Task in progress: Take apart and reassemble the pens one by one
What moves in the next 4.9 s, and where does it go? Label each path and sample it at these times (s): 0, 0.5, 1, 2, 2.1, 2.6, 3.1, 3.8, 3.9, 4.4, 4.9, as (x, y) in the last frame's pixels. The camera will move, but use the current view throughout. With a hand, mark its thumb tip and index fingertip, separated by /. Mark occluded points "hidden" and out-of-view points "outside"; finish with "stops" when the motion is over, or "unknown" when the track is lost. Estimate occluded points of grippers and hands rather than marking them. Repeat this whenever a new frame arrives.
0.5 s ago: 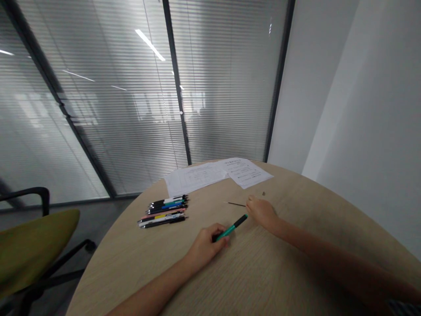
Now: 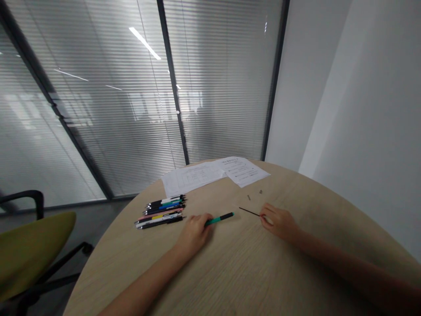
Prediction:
green pen with black grip: (214, 220) (213, 219) (214, 219) (223, 223) (220, 220) (218, 219) (217, 220) (219, 224) (221, 225) (225, 232) (226, 233)
small pen spring: (249, 197) (249, 197) (249, 197) (249, 197) (249, 197) (249, 197) (247, 196) (248, 202) (251, 210) (255, 225) (253, 229)
left hand: (208, 228)/(213, 223) (207, 225)/(211, 222) (207, 225)/(211, 222) (217, 230)/(221, 227) (216, 227)/(219, 227) (220, 226)/(221, 227) (217, 226)/(217, 225) (214, 228)/(216, 226) (215, 230)/(217, 228) (219, 237)/(221, 235) (219, 237)/(222, 236)
right hand: (263, 217)/(261, 219) (262, 219)/(261, 222) (263, 219)/(262, 221) (261, 223)/(254, 218) (262, 221)/(255, 218) (254, 205)/(254, 208) (251, 198)/(252, 202) (252, 203)/(251, 205) (256, 212)/(255, 214) (261, 227)/(260, 229) (260, 230)/(259, 231)

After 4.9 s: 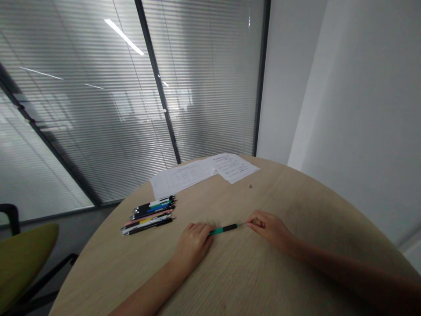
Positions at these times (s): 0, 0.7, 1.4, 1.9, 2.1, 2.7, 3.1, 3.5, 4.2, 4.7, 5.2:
silver pen tip cone: (251, 186) (251, 186) (251, 186) (251, 186) (250, 187) (249, 190) (243, 214) (241, 219) (241, 220) stops
right hand: (250, 225)/(250, 226) (249, 230)/(244, 226) (249, 232)/(241, 228) (251, 216)/(245, 210) (254, 192)/(249, 188) (250, 192)/(248, 191) (243, 218)/(243, 216) (241, 222)/(241, 220) (241, 224)/(241, 222) (240, 225)/(240, 223) (240, 224)/(242, 228)

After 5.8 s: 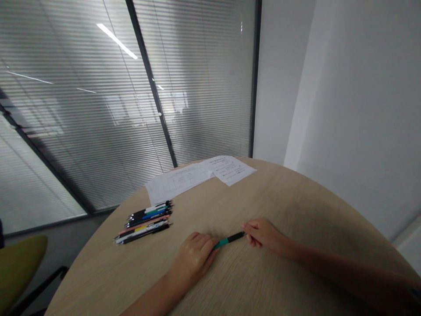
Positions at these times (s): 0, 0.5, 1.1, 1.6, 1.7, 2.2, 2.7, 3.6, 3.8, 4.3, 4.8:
green pen with black grip: (224, 242) (221, 237) (222, 240) (223, 241) (223, 241) (222, 240) (223, 241) (226, 239) (227, 234) (222, 225) (219, 242)
left hand: (218, 248)/(219, 245) (215, 245)/(215, 242) (216, 246)/(218, 243) (218, 246)/(219, 243) (218, 246)/(219, 243) (217, 246)/(218, 242) (218, 246)/(218, 243) (217, 249)/(221, 243) (214, 247)/(219, 241) (206, 227)/(204, 219) (227, 246)/(231, 247)
right hand: (238, 225)/(248, 244) (241, 232)/(239, 226) (243, 226)/(247, 239) (243, 229)/(252, 244) (243, 229)/(249, 243) (243, 234)/(250, 244) (245, 236)/(246, 237) (245, 223)/(253, 236) (248, 216)/(255, 230) (244, 223)/(250, 238) (237, 273)/(250, 284)

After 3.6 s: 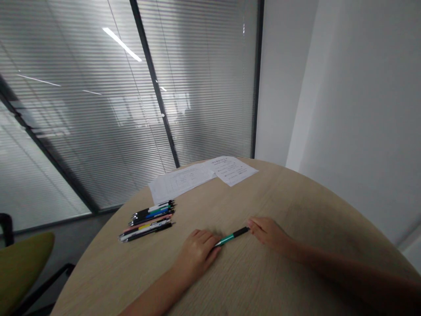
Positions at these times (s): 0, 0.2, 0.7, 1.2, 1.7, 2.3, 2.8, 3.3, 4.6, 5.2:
green pen with black grip: (228, 238) (229, 233) (223, 224) (221, 240) (207, 233) (201, 233) (223, 248) (248, 214) (267, 201) (268, 201)
left hand: (218, 247)/(222, 241) (215, 245)/(220, 240) (208, 226)/(206, 218) (229, 244)/(233, 246) (211, 236)/(211, 241) (202, 240)/(203, 243) (228, 245)/(230, 259) (222, 247)/(225, 240) (217, 252)/(213, 228) unknown
right hand: (246, 223)/(254, 236) (250, 216)/(256, 230) (245, 223)/(252, 237) (239, 272)/(251, 282) (245, 246)/(248, 261) (242, 246)/(250, 259) (230, 235)/(225, 237) (247, 193)/(243, 195) (261, 175)/(268, 187) (261, 174)/(268, 189)

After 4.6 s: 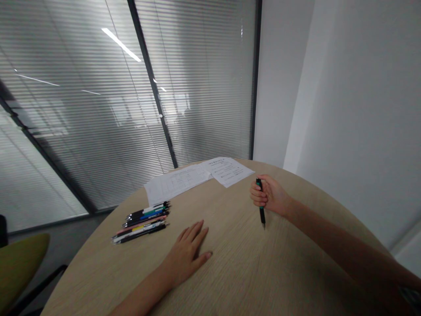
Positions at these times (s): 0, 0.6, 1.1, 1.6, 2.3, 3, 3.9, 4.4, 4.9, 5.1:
green pen with black grip: (261, 203) (262, 203) (263, 204) (264, 206) (267, 184) (268, 174) (272, 177) (273, 177) (275, 181) (275, 181)

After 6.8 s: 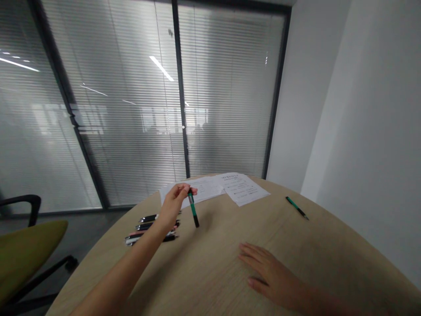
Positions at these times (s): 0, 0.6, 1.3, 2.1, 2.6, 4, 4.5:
green pen with black grip: (193, 207) (238, 257) (235, 248) (212, 231) (215, 235) (216, 237) (222, 237)
left hand: (189, 186)/(190, 189) (225, 217)/(228, 218) (218, 215)/(232, 239) (203, 202)/(203, 222) (206, 207)/(204, 226) (204, 212)/(204, 230) (203, 212)/(211, 231)
right hand: (250, 284)/(238, 258) (247, 284)/(245, 303) (249, 273)/(252, 282) (271, 225)/(272, 234) (271, 227)/(272, 233) (270, 229)/(271, 234) (262, 241)/(261, 246)

